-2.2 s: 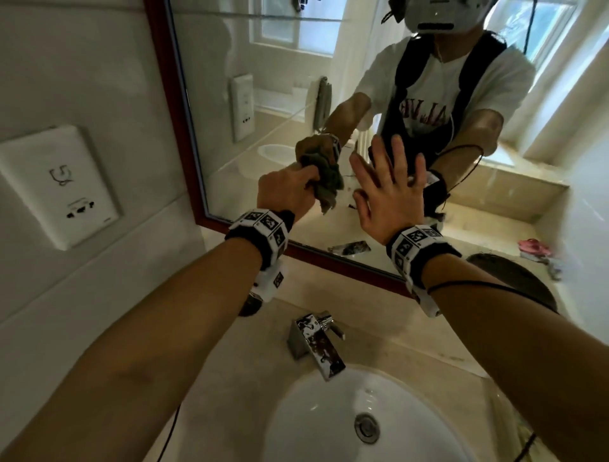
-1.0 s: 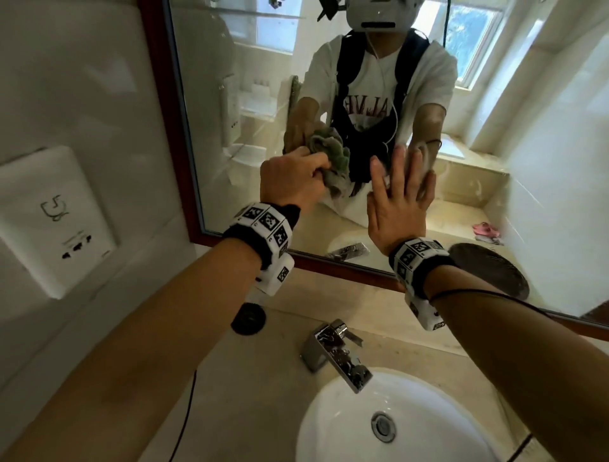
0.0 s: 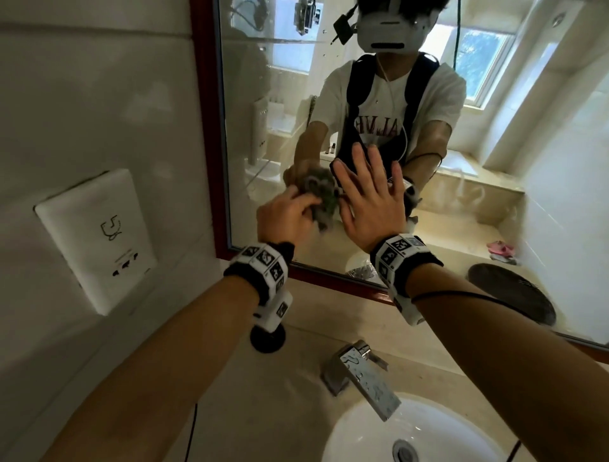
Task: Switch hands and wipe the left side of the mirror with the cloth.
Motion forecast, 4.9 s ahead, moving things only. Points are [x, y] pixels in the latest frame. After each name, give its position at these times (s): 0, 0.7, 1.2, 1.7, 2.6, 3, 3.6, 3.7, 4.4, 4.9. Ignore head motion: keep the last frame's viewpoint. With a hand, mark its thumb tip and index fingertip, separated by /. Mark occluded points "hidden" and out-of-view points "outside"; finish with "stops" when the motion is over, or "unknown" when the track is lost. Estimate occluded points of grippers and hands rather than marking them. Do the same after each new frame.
green-gray cloth: [322, 202] [301, 258] [301, 192] [297, 256] [272, 252] [268, 210] [248, 231] [247, 243] [250, 144] [257, 135]
left hand: [313, 214]/[319, 207] [295, 263]/[300, 267] [285, 204]/[296, 195] [290, 268]/[295, 269] [262, 252]/[272, 249] [258, 219]/[264, 214] [237, 233]/[245, 228] [237, 247]/[244, 243] [247, 159]/[250, 148] [258, 154]/[257, 152]
right hand: [343, 196]/[341, 159] [342, 196]/[342, 159] [341, 197]/[342, 160] [321, 216]/[334, 170] [322, 218]/[332, 177] [317, 226]/[321, 179] [299, 215]/[293, 175] [300, 215]/[295, 175] [307, 223]/[293, 173] [306, 150]/[310, 100]

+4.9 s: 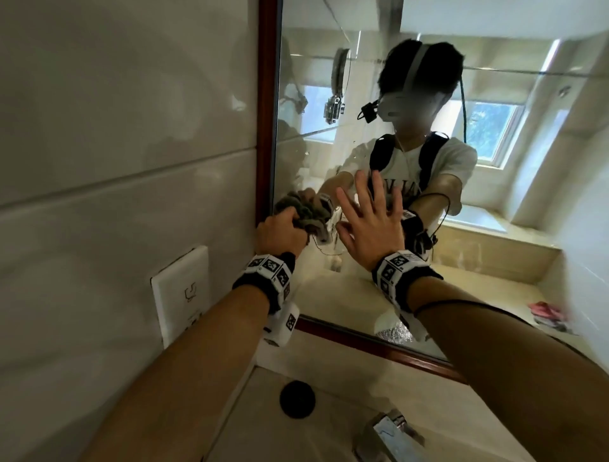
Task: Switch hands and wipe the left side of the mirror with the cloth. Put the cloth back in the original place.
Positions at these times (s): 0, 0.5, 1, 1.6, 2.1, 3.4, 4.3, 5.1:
green-gray cloth: [298, 213] [283, 163] [311, 193] [354, 135] [331, 198] [351, 246] [418, 335] outside
left hand: [298, 228]/[297, 227] [282, 174]/[284, 162] [307, 201]/[311, 194] [352, 140]/[360, 126] [324, 213]/[334, 202] [343, 262]/[350, 259] [415, 348]/[418, 336] outside
right hand: [339, 225]/[342, 187] [340, 224]/[343, 186] [340, 229]/[342, 189] [367, 178]/[375, 138] [345, 224]/[340, 203] [369, 286]/[362, 254] [429, 360]/[424, 348] outside

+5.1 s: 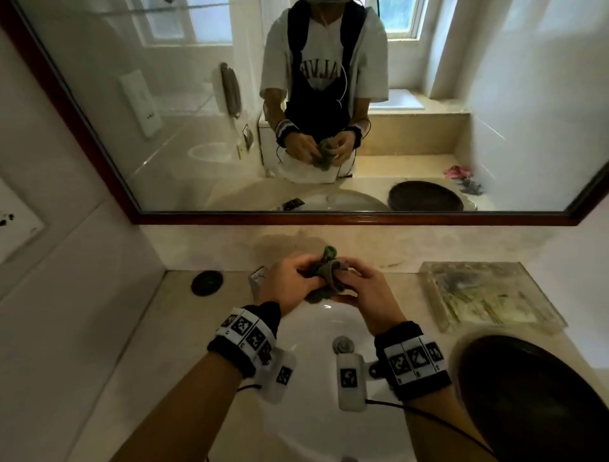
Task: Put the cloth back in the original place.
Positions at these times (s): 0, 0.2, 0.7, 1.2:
green-gray cloth: [326, 274] [330, 294] [364, 351] [446, 365]
left hand: [327, 278]/[325, 257] [330, 295]/[328, 279] [356, 358]/[366, 335] [436, 373]/[449, 340]
right hand: [336, 270]/[329, 263] [339, 295]/[338, 278] [373, 364]/[374, 340] [454, 376]/[453, 354]

